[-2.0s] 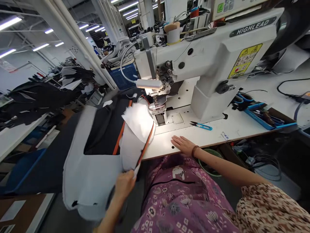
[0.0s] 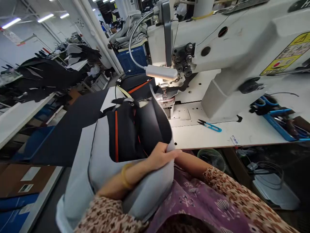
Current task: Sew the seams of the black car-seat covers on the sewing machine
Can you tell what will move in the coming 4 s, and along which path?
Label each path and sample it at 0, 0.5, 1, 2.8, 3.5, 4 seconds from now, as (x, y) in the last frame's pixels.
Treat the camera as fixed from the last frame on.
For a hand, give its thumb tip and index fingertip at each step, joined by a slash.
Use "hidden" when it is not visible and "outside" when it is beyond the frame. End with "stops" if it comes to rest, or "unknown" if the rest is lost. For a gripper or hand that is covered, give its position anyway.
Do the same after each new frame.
black and grey car-seat cover with orange stripe: (124, 152) (126, 146) (123, 145) (135, 127) stops
left hand: (184, 148)/(167, 154) (187, 164)/(179, 161) (160, 131)/(160, 130) (164, 105)/(167, 102) stops

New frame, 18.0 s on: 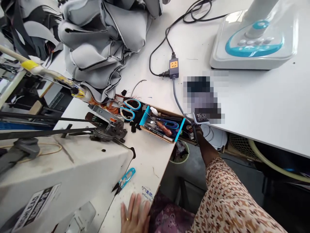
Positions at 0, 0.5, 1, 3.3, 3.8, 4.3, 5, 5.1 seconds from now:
black smartphone: (202, 100) (202, 100) (202, 100) (202, 100) (202, 100) (202, 100) (199, 95) (198, 94)
white charging cable with plug: hidden (221, 127) (201, 188) (186, 142) hidden hidden (167, 129) (167, 129)
left hand: (140, 212)/(148, 203) (141, 208)/(147, 194) outside unknown

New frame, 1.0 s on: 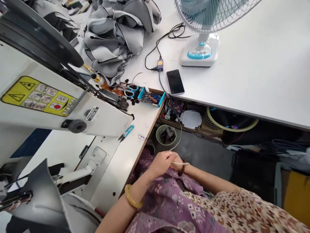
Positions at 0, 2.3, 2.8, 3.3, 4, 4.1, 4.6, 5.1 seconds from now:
black smartphone: (175, 82) (175, 82) (175, 82) (175, 82) (175, 81) (175, 80) (158, 110) (126, 144)
white charging cable with plug: (178, 144) (174, 127) hidden hidden (156, 105) (156, 105) (150, 112) (143, 140)
right hand: (159, 159)/(163, 160) (162, 56)/(167, 52) unknown

